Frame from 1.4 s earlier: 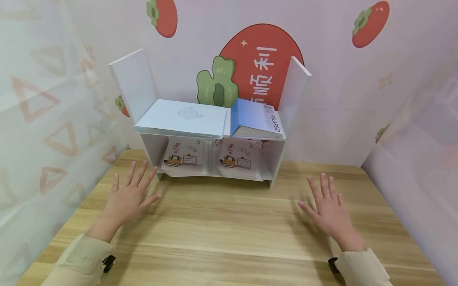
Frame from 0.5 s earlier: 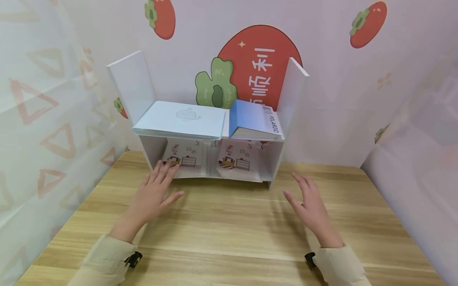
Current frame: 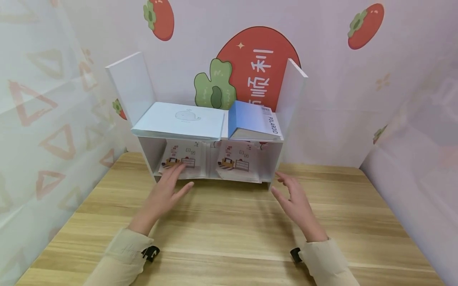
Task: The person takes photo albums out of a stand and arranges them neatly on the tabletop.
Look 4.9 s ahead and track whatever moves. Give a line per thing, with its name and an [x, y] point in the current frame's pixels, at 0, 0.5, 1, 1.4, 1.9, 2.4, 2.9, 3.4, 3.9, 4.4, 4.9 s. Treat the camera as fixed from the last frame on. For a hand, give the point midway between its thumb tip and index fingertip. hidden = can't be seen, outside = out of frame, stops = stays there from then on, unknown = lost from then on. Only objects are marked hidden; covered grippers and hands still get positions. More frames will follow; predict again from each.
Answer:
stack of white illustrated albums: [238, 162] [238, 162] [238, 162] [238, 162] [238, 162] [237, 163] [238, 166] [238, 167] [237, 169] [236, 171] [235, 176]
left hand: [188, 175] [197, 170] [205, 166] [212, 166] [222, 170] [222, 172] [219, 173] [216, 175] [215, 180] [215, 182] [215, 184]
right hand: [275, 181] [263, 178] [260, 175] [259, 174] [257, 174] [256, 176] [256, 178] [257, 179] [257, 182] stops

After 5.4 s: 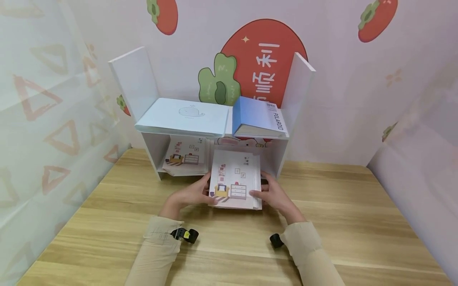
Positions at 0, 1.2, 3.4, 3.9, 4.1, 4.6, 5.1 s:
stack of white illustrated albums: [235, 180] [217, 181] [158, 202] [157, 208] stops
left hand: [217, 186] [195, 187] unknown
right hand: [255, 182] [238, 185] [181, 206] [179, 211] [179, 213] stops

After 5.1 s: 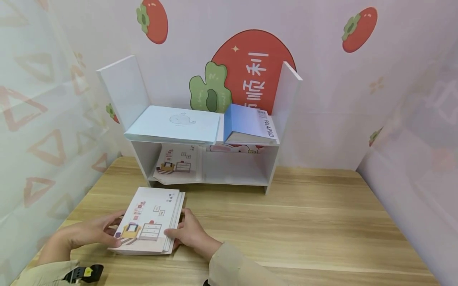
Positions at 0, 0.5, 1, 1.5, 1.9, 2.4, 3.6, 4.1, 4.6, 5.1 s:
left hand: [122, 227] [121, 227] [122, 227] [122, 228] [122, 208] [134, 185] [156, 168] [159, 169] stops
right hand: [169, 223] [173, 224] [176, 226] [178, 226] [193, 212] [206, 189] [202, 178] [200, 181] [200, 181] [203, 178]

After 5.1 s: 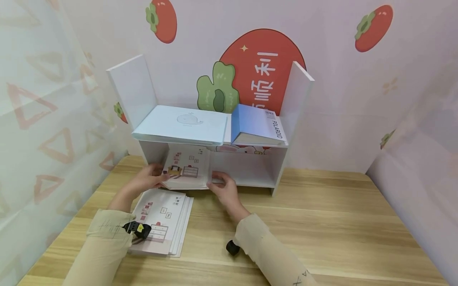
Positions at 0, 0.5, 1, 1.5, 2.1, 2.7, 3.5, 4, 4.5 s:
stack of white illustrated albums: [187, 168] [188, 169] [188, 169] [189, 170] [192, 171] [195, 174] [198, 184] [202, 189] [207, 195]
left hand: [166, 173] [166, 176] [166, 176] [167, 176] [169, 174] [171, 177] [173, 190] [179, 195] [182, 203]
right hand: [210, 179] [209, 177] [207, 175] [208, 174] [211, 176] [215, 177] [219, 185] [226, 189] [229, 196]

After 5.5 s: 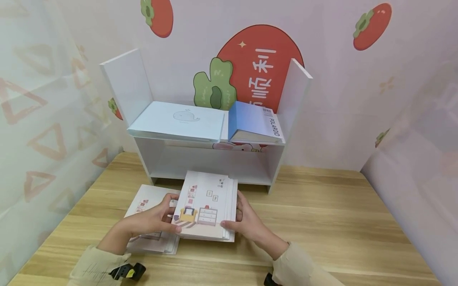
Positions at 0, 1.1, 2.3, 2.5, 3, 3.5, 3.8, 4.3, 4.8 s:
stack of white illustrated albums: [206, 206] [205, 218] [204, 224] [204, 224] [204, 225] [204, 225] [205, 225] stops
left hand: [181, 214] [180, 226] [180, 234] [180, 234] [180, 234] [180, 234] [179, 233] [178, 227] [179, 207]
right hand: [230, 206] [228, 219] [226, 223] [226, 225] [231, 227] [232, 228] [233, 227] [240, 216] [259, 194]

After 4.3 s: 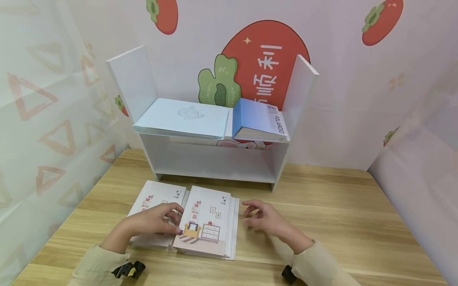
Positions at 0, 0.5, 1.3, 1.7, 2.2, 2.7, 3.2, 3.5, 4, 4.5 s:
blue gradient Polaroid album: [258, 120] [258, 120] [258, 120] [258, 120] [258, 120] [259, 122] [259, 124] [259, 124] [262, 127] [264, 128]
left hand: [182, 223] [183, 203] [215, 170] [224, 151] [234, 140] [240, 138] [244, 139] [246, 137] [250, 138] [252, 137]
right hand: [243, 213] [262, 192] [289, 156] [290, 147] [287, 143] [282, 142] [285, 142] [285, 139] [289, 142] [291, 144]

